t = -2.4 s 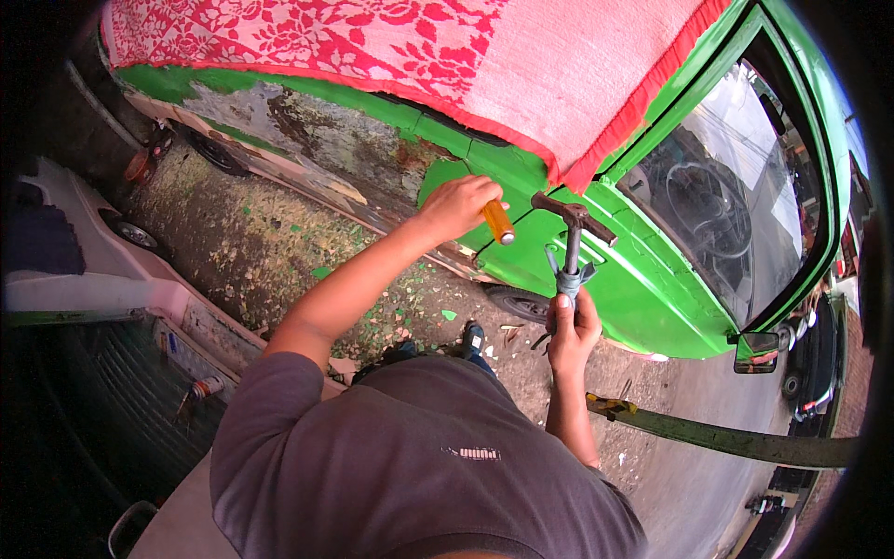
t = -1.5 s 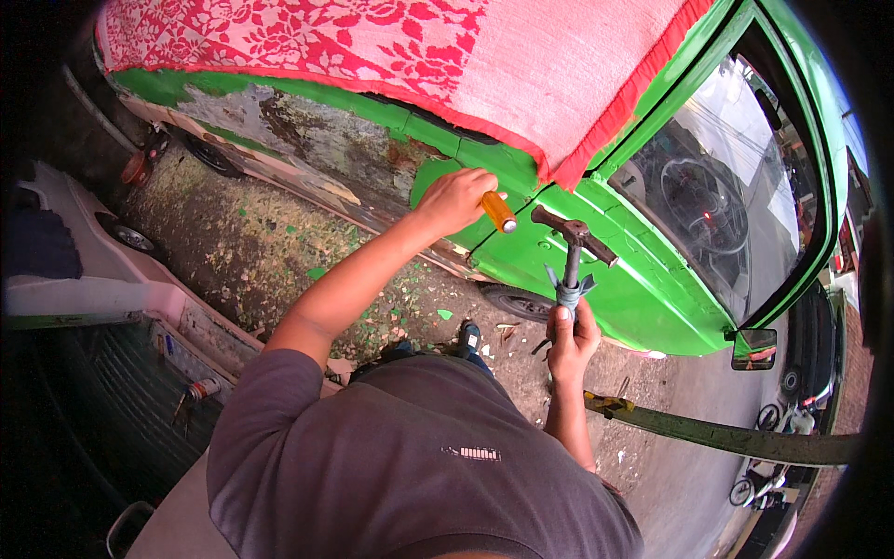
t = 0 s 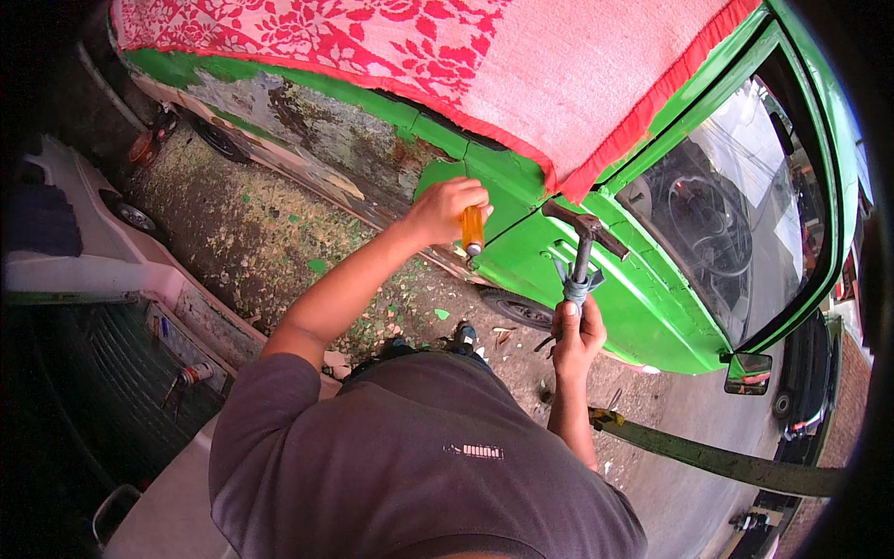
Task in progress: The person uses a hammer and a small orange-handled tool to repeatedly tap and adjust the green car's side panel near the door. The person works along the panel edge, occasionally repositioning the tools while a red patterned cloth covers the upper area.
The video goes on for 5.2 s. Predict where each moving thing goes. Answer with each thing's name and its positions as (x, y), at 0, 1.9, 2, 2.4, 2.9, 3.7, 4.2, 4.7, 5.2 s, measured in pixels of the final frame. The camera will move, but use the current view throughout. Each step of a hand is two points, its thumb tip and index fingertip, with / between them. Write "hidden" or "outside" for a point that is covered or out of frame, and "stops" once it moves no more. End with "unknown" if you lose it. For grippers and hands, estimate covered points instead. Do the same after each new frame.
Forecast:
metal hammer with gray wrapped handle: (578, 274) (533, 230) (534, 226) (585, 225) (579, 231) (541, 220) (568, 226) (555, 256) (515, 258)
orange-handled chisel tool: (471, 221) (478, 151) (479, 150) (448, 130) (457, 140) (476, 143) (445, 155) (430, 157) (449, 180)
left hand: (487, 210)/(473, 207) (493, 176)/(489, 165) (492, 176)/(487, 164) (479, 149)/(461, 154) (485, 158)/(465, 160) (497, 164)/(485, 162) (472, 161)/(453, 165) (456, 167)/(442, 169) (478, 174)/(456, 179)
right hand: (569, 302)/(567, 288) (535, 273)/(550, 257) (536, 265)/(549, 251) (573, 259)/(574, 243) (571, 261)/(572, 246) (538, 257)/(554, 241) (557, 258)/(561, 244) (542, 287)/(546, 274) (511, 291)/(533, 274)

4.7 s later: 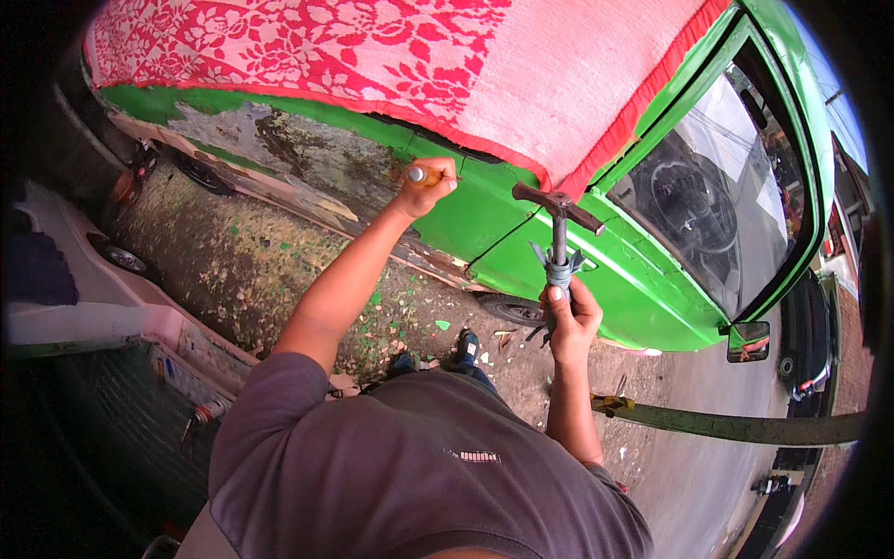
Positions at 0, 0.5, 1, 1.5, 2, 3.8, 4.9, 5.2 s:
metal hammer with gray wrapped handle: (559, 259) (523, 265) (542, 270) (533, 229) (559, 233) (558, 270) (567, 257) (559, 269)
orange-handled chisel tool: (429, 176) (449, 196) (450, 199) (452, 193) (444, 193) (472, 225) (476, 230) (474, 222)
left hand: (455, 183)/(441, 187) (476, 188)/(455, 194) (476, 185)/(456, 196) (473, 182)/(457, 192) (472, 180)/(453, 191) (489, 220)/(472, 217) (488, 221)/(475, 218) (488, 211)/(472, 211)
right hand: (550, 289)/(552, 276) (524, 296)/(541, 277) (539, 293)/(552, 271) (546, 263)/(556, 245) (549, 277)/(548, 256) (551, 295)/(557, 280) (559, 279)/(563, 265) (556, 298)/(561, 281)

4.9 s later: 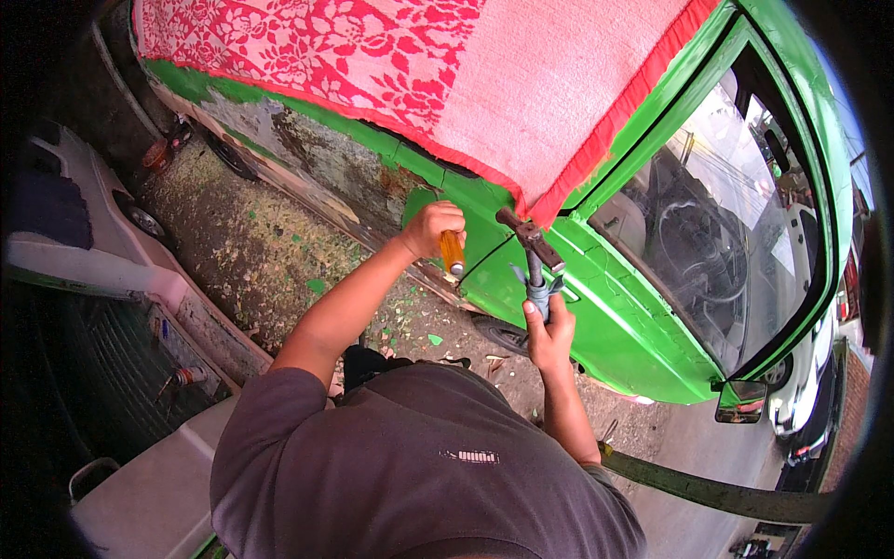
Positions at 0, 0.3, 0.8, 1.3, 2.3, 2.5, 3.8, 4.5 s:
metal hammer with gray wrapped handle: (536, 282) (523, 293) (506, 309) (550, 297) (500, 261) (487, 219) (531, 246) (497, 254)
orange-handled chisel tool: (450, 243) (448, 235) (452, 228) (392, 176) (417, 184) (427, 180) (398, 174) (421, 185)
left hand: (464, 236)/(450, 232) (465, 227)/(447, 224) (466, 219)/(448, 218) (421, 172)/(410, 186) (442, 181)/(432, 189) (451, 180)/(436, 189) (427, 172)/(418, 186) (452, 178)/(441, 188)
right hand: (523, 303)/(532, 290) (515, 322)/(525, 306) (503, 326)/(513, 313) (537, 320)/(533, 303) (490, 282)/(498, 268) (490, 253)/(505, 256) (530, 274)/(522, 287) (489, 281)/(508, 284)

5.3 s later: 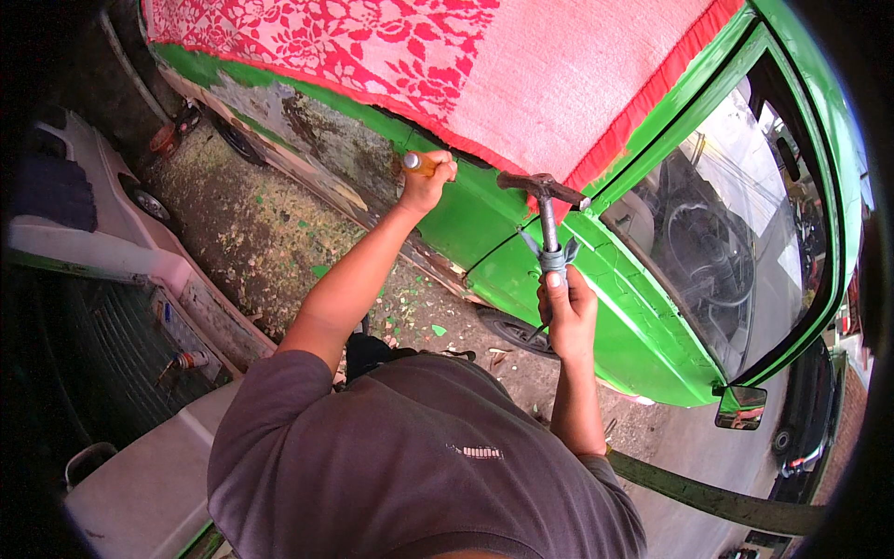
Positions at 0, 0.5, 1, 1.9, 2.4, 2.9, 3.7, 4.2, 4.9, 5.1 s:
metal hammer with gray wrapped handle: (550, 245) (546, 245) (513, 241) (465, 267) (456, 257) (475, 250) (545, 258) (540, 257) (476, 210) (507, 212)
orange-handled chisel tool: (425, 166) (419, 173) (427, 189) (408, 189) (423, 185) (426, 194) (399, 176) (400, 177) (424, 174) (421, 172)
left hand: (453, 164)/(442, 177) (447, 169)/(440, 182) (448, 175)/(442, 188) (440, 175)/(436, 192) (450, 172)/(447, 187) (446, 185)/(435, 197) (429, 158)/(423, 181) (430, 161)/(425, 181) (453, 170)/(449, 178) (448, 165)/(447, 179)
right hand: (550, 272)/(545, 291) (545, 272)/(542, 291) (512, 275)/(523, 278) (478, 299)/(498, 289) (462, 289)/(484, 277) (479, 281)/(498, 280) (542, 286)/(544, 303) (538, 285)/(540, 298) (488, 244)/(510, 247) (506, 246)/(524, 252)

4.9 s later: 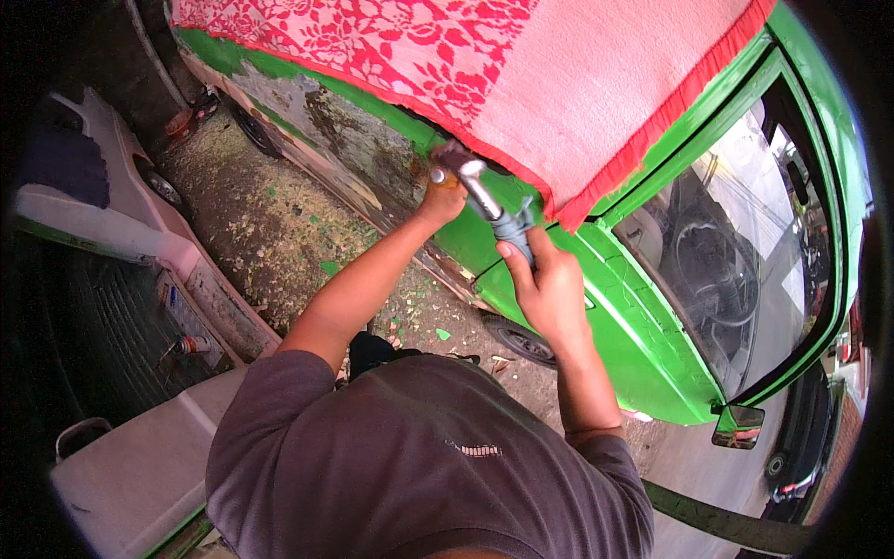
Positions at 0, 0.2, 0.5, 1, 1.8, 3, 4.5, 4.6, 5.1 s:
metal hammer with gray wrapped handle: (496, 215) (525, 219) (506, 229) (556, 241) (548, 246) (548, 261) (532, 229) (526, 237) (505, 221)
orange-handled chisel tool: (444, 177) (442, 175) (444, 174) (428, 175) (433, 198) (433, 227) (447, 172) (450, 172) (461, 171)
left hand: (473, 176)/(468, 183) (468, 170)/(467, 184) (481, 176)/(475, 182) (456, 163)/(451, 181) (465, 183)/(455, 196) (462, 212)/(453, 215) (469, 179)/(459, 179) (470, 177)/(461, 177) (482, 177)/(474, 175)
right hand: (506, 249)/(527, 253) (523, 252)/(539, 260) (509, 259)/(530, 262) (551, 271)/(555, 285) (547, 273)/(547, 285) (547, 290)/(547, 300) (521, 262)/(532, 272) (515, 264)/(530, 271) (509, 252)/(527, 262)

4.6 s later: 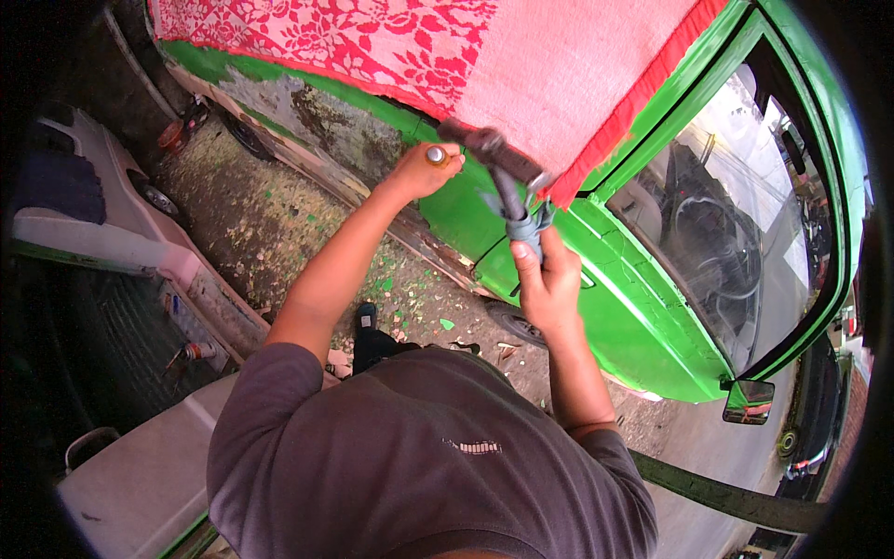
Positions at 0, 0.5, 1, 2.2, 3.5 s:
metal hammer with gray wrapped handle: (515, 214) (494, 200) (505, 201) (538, 202) (563, 213)
orange-handled chisel tool: (439, 158) (449, 156) (455, 153) (431, 127) (428, 147)
left hand: (458, 161)/(450, 162) (471, 160)/(463, 158) (470, 158)/(456, 159) (458, 135)/(445, 150) (448, 141)/(440, 146)
right hand: (506, 241)/(522, 248) (499, 230)/(519, 240) (507, 230)/(524, 234) (536, 232)/(540, 246) (561, 240)/(560, 256)

